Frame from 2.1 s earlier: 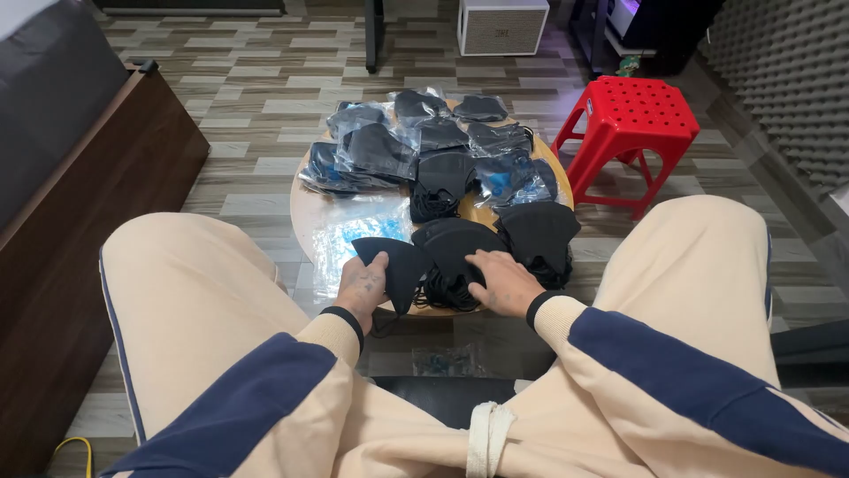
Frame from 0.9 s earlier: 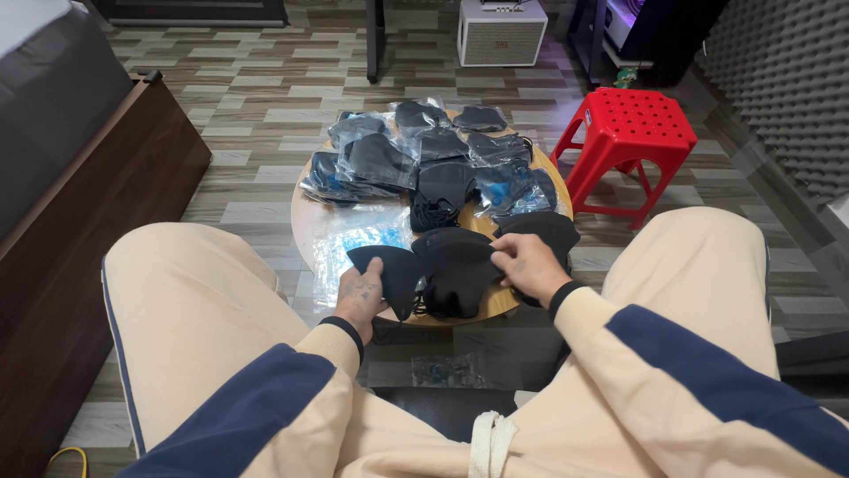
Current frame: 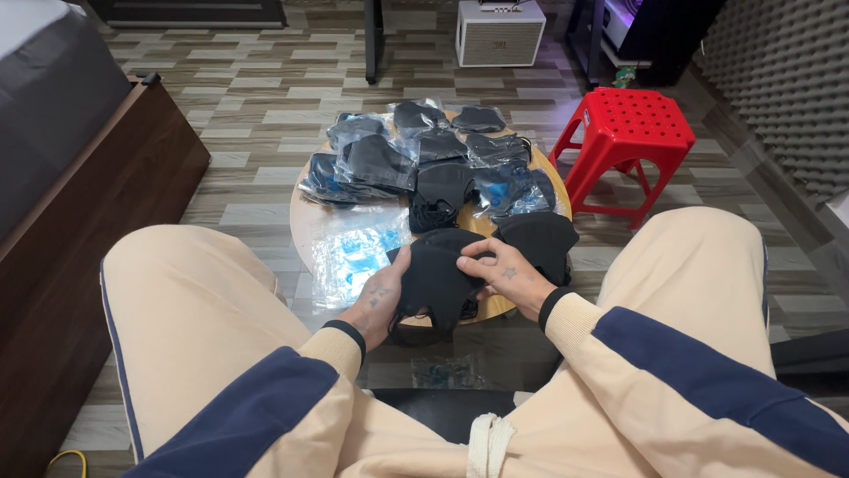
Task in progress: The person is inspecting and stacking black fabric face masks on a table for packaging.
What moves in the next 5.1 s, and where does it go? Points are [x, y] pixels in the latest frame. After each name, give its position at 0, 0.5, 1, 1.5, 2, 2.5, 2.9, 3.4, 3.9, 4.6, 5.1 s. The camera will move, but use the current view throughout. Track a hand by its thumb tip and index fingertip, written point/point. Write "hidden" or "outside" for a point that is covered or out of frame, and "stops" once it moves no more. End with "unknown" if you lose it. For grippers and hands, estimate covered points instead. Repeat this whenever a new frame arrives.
stack of black face masks: [427, 280] [440, 278] [442, 281] [403, 281] [404, 281] [405, 282] [388, 272] [424, 284] [440, 282] [441, 279] [408, 286]
black fabric face mask: hidden hidden hidden [455, 259] [455, 259] [452, 273] [468, 271] [439, 281] hidden hidden hidden
left hand: [412, 241]/[420, 267] [400, 234]/[423, 231] [441, 255]/[446, 266] [394, 262]/[393, 274] [390, 266]/[384, 274] [393, 265]/[386, 274] [369, 258]/[364, 269] [442, 255]/[443, 278] [417, 249]/[425, 275] [422, 228]/[443, 239] [398, 265]/[393, 278]
right hand: [458, 262]/[463, 255] [463, 255]/[451, 267] [458, 254]/[449, 264] [464, 291]/[467, 269] [462, 293]/[464, 282] [477, 281]/[474, 276] [491, 254]/[485, 244] [457, 274]/[460, 265] [460, 260]/[454, 263] [458, 253]/[448, 267] [463, 286]/[469, 265]

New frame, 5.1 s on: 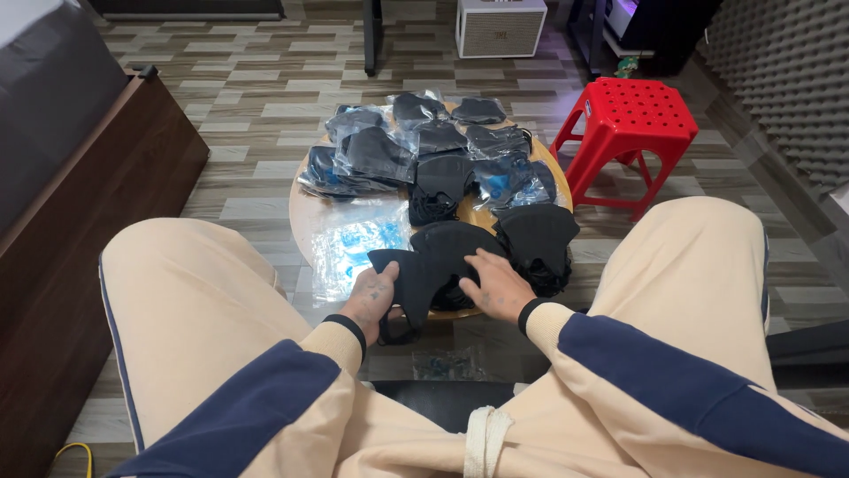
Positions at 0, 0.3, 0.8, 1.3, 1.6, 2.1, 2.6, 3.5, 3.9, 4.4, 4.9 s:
stack of black face masks: [407, 279] [409, 280] [407, 281] [407, 281] [402, 276] [419, 282] [432, 279] [438, 275] [403, 273] stops
black fabric face mask: [454, 248] [454, 248] [454, 248] [455, 257] [467, 256] [434, 276] hidden hidden hidden hidden hidden
left hand: [397, 258]/[392, 271] [400, 258]/[394, 269] [401, 258]/[394, 270] [400, 258]/[392, 270] [387, 256]/[382, 266] [429, 248]/[427, 265] [413, 240]/[425, 263] [435, 249]/[435, 261] [393, 256]/[387, 263] stops
right hand: [463, 278]/[469, 258] [460, 286]/[465, 272] [464, 278]/[464, 272] [482, 266]/[482, 256] [496, 238]/[491, 229] [454, 261]/[455, 253] [454, 255]/[454, 252] [453, 247]/[446, 257] [465, 277]/[469, 256] [463, 282]/[468, 273] [473, 275]/[479, 268]

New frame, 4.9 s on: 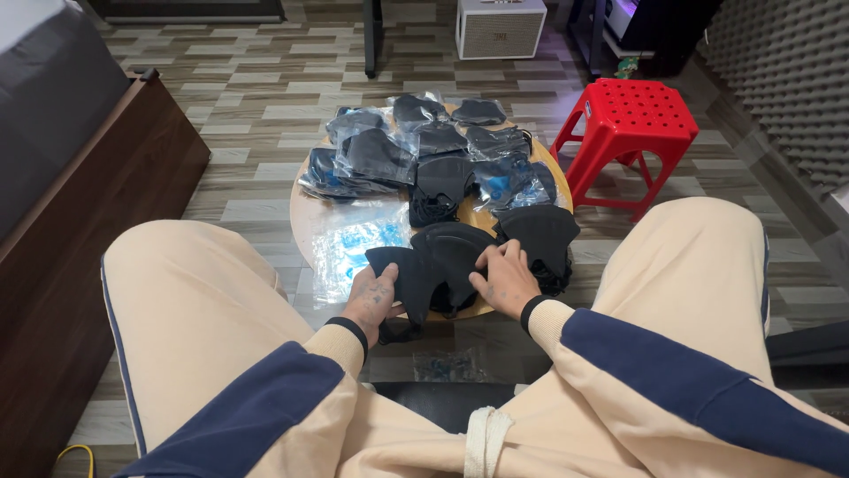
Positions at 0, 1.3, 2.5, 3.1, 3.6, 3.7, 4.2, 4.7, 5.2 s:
stack of black face masks: [407, 278] [435, 279] [428, 270] [410, 275] [410, 277] [411, 279] [396, 269] [430, 281] [439, 279]
black fabric face mask: [455, 259] [440, 273] hidden hidden hidden hidden hidden hidden hidden
black fabric face mask: hidden hidden hidden [454, 249] [454, 255] [454, 260] [466, 274] [439, 276] hidden
left hand: [396, 260]/[385, 262] [415, 227]/[437, 260] [416, 254]/[417, 265] [401, 259]/[394, 267] [403, 258]/[392, 267] [403, 259]/[392, 267] [386, 253]/[380, 257] [440, 248]/[439, 264] [420, 246]/[427, 263]
right hand: [474, 276]/[479, 269] [459, 256]/[462, 248] [464, 248]/[462, 251] [464, 285]/[467, 276] [469, 278]/[473, 271] [476, 269]/[474, 265] [481, 261]/[471, 249] [455, 264]/[460, 260] [458, 247]/[457, 250]

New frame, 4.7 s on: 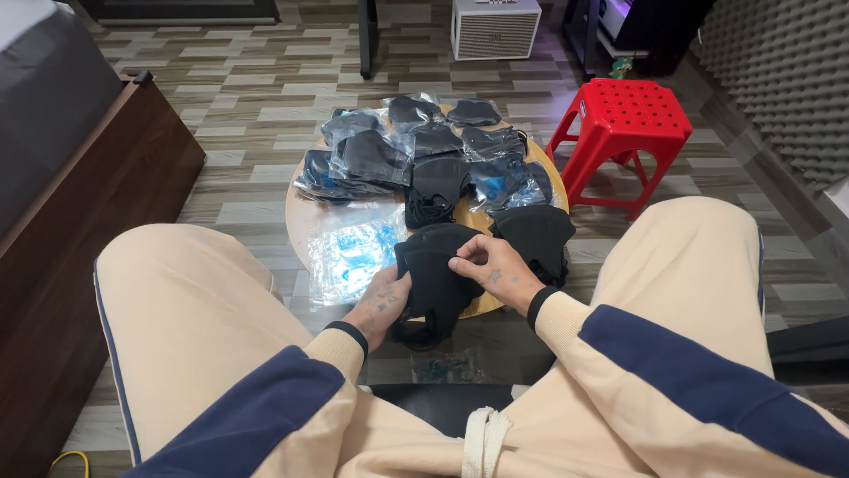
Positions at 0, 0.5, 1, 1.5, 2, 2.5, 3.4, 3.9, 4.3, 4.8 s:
stack of black face masks: [427, 283] [437, 280] [438, 274] [439, 279] [405, 276] [406, 278] [408, 276] [393, 271] [425, 282] [434, 278]
black fabric face mask: hidden hidden hidden hidden [451, 251] [451, 251] [455, 260] [446, 280] [434, 277] hidden
left hand: [436, 250]/[436, 265] [416, 247]/[424, 264] [398, 227]/[421, 224] [439, 253]/[439, 266] [398, 257]/[388, 265] [398, 258]/[386, 265] [397, 258]/[385, 265] [391, 257]/[385, 263] [424, 261]/[425, 270] [415, 244]/[422, 260]
right hand: [452, 265]/[457, 260] [455, 248]/[454, 251] [452, 247]/[441, 265] [452, 240]/[445, 262] [461, 277]/[466, 259] [459, 284]/[462, 278] [482, 260]/[479, 251] [465, 258]/[454, 250] [453, 261]/[458, 257] [455, 249]/[460, 242]

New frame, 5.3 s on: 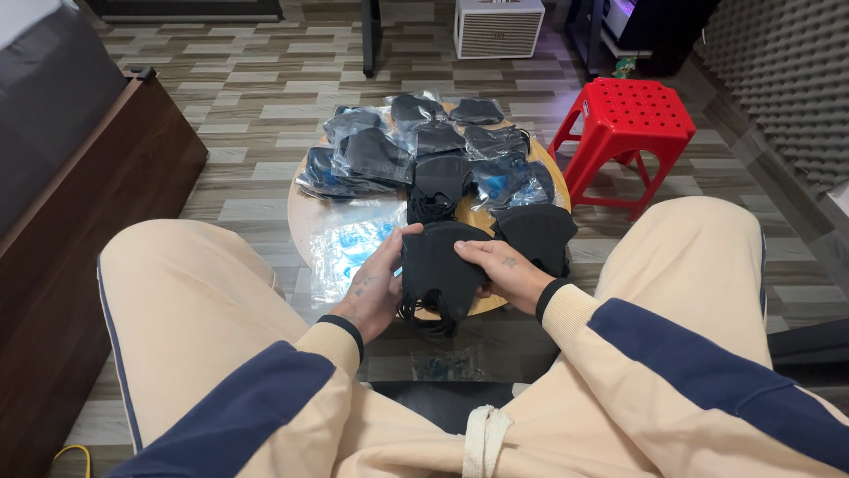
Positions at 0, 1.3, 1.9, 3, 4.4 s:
stack of black face masks: [440, 272] [406, 274] [404, 274] [404, 274] [438, 276]
black fabric face mask: hidden [451, 250] [451, 250] [455, 258] [441, 273]
left hand: [397, 225]/[424, 221] [402, 260]/[395, 269] [397, 257]/[385, 265] [395, 259]/[382, 264] [421, 238]/[427, 256]
right hand: [456, 246]/[444, 263] [464, 266]/[463, 262] [460, 286]/[463, 277] [485, 255]/[483, 238] [460, 246]/[456, 265]

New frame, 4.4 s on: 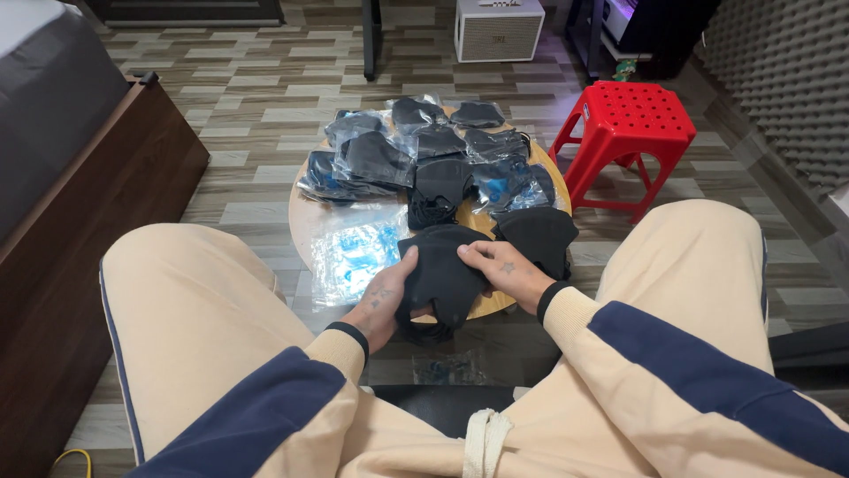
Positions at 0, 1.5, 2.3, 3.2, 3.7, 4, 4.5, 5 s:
stack of black face masks: [439, 279] [411, 280] [412, 283] [426, 286] [437, 282] [439, 279] [441, 274] [435, 281]
black fabric face mask: hidden [453, 254] [455, 261] [437, 278] [440, 278] hidden hidden hidden
left hand: [421, 241]/[427, 259] [402, 263]/[393, 271] [403, 263]/[387, 271] [422, 263]/[423, 271] [417, 243]/[425, 261] [420, 242]/[430, 256] [402, 228]/[421, 225] [434, 261]/[428, 270]
right hand: [461, 249]/[456, 268] [464, 284]/[469, 266] [471, 276]/[473, 273] [461, 262]/[464, 259] [462, 259]/[470, 248] [456, 252]/[453, 272] [458, 250]/[449, 268] [454, 252]/[450, 263]

